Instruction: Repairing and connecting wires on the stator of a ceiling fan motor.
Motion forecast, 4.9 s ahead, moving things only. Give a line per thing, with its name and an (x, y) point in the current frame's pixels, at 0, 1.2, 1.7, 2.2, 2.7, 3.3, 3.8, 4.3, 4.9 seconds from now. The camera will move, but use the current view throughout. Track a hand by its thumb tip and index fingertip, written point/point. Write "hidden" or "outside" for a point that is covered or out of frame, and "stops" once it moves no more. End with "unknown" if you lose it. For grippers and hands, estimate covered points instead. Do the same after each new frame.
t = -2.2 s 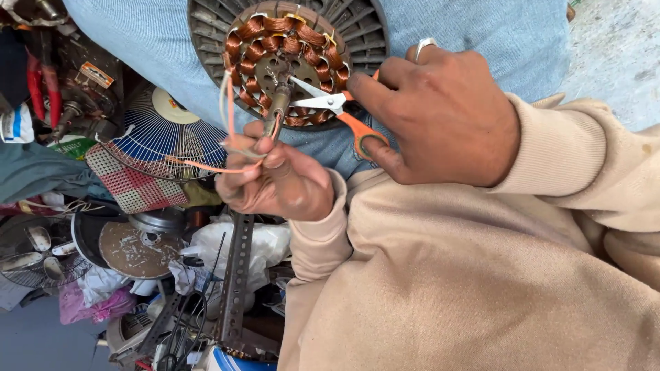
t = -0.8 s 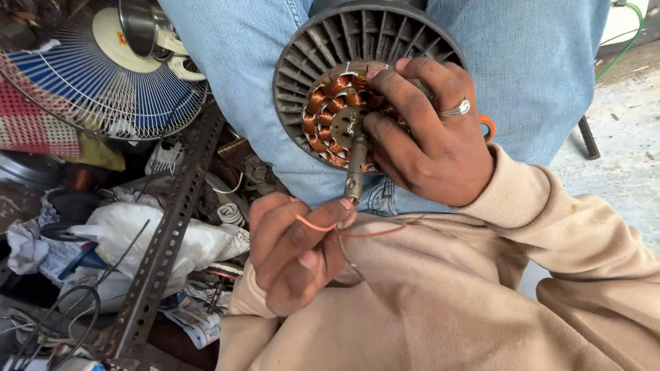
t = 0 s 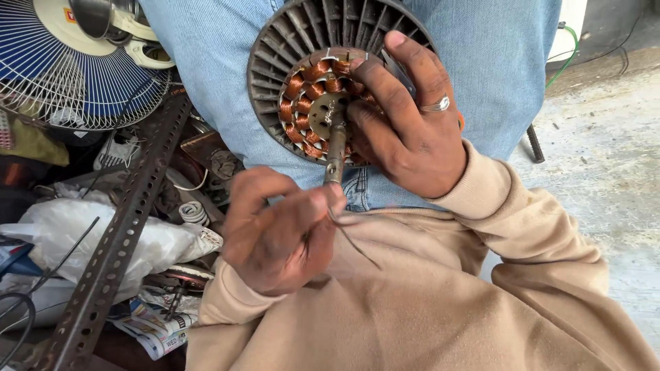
bundle of orange and grey wires: (335, 216) (321, 216) (326, 209) (328, 213) (334, 206) (329, 208) (335, 211) (324, 200) (339, 148)
copper-wound fan stator: (332, 111) (328, 119) (322, 119) (326, 121) (328, 119) (330, 121) (325, 129) (320, 133) (307, 153)
left hand: (324, 196)/(310, 190) (331, 209)/(253, 258) (318, 202)/(291, 241) (331, 210)/(298, 224) (328, 196)/(308, 209) (332, 209)/(294, 246) (332, 201)/(311, 228) (322, 192)/(299, 214) (334, 209)/(292, 197)
right hand: (361, 130)/(357, 100) (367, 137)/(367, 106) (366, 131)/(364, 104) (363, 146)/(359, 112) (372, 128)/(374, 113) (364, 135)/(363, 113) (370, 134)/(365, 112) (373, 134)/(372, 114) (364, 138)/(380, 123)

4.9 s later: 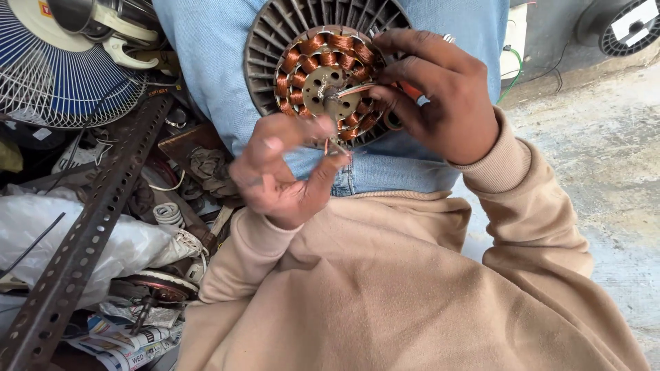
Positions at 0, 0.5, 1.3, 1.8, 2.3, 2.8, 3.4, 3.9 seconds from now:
bundle of orange and grey wires: (353, 92) (334, 151) (299, 168) (327, 162) (355, 156) (349, 159) (338, 164) (335, 164)
copper-wound fan stator: (327, 87) (296, 139) (236, 197) (273, 160) (304, 138) (296, 138) (295, 134) (281, 159)
left hand: (348, 147)/(311, 129) (303, 159)/(284, 151) (231, 185)/(207, 164) (311, 177)/(304, 165) (327, 159)/(328, 152) (332, 165)/(329, 156) (329, 160)/(329, 154) (308, 184)/(311, 171)
right hand: (371, 92)/(387, 75) (363, 146)/(363, 136) (319, 180)/(321, 177) (354, 151)/(354, 152) (370, 166)/(369, 165) (362, 166)/(366, 171) (339, 178)/(341, 168) (343, 167)/(348, 159)

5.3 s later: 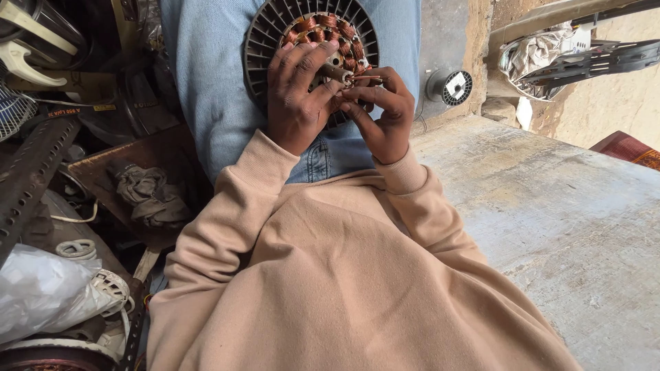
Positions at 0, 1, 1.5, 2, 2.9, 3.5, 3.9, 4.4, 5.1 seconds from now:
bundle of orange and grey wires: (356, 82) (380, 76) (354, 85) (350, 80) (354, 80) (346, 86) (350, 86) (362, 79) hidden
copper-wound fan stator: (321, 60) (344, 56) (336, 59) (324, 56) (331, 55) (335, 52) (334, 52) (333, 50) (353, 40)
left hand: (345, 91)/(337, 84) (357, 88)/(356, 83) (350, 96)/(344, 88) (343, 92)/(342, 87) (344, 93)/(344, 80) (342, 84)/(338, 75) (354, 91)/(345, 80) (351, 85)/(343, 75) (361, 70)/(358, 61)
right hand: (340, 105)/(348, 89) (393, 79)/(398, 75) (358, 96)/(371, 73) (346, 96)/(356, 77) (346, 96)/(352, 84) (349, 97)/(354, 90) (350, 94)/(355, 84) (381, 88)/(391, 76) (496, 134)/(545, 115)

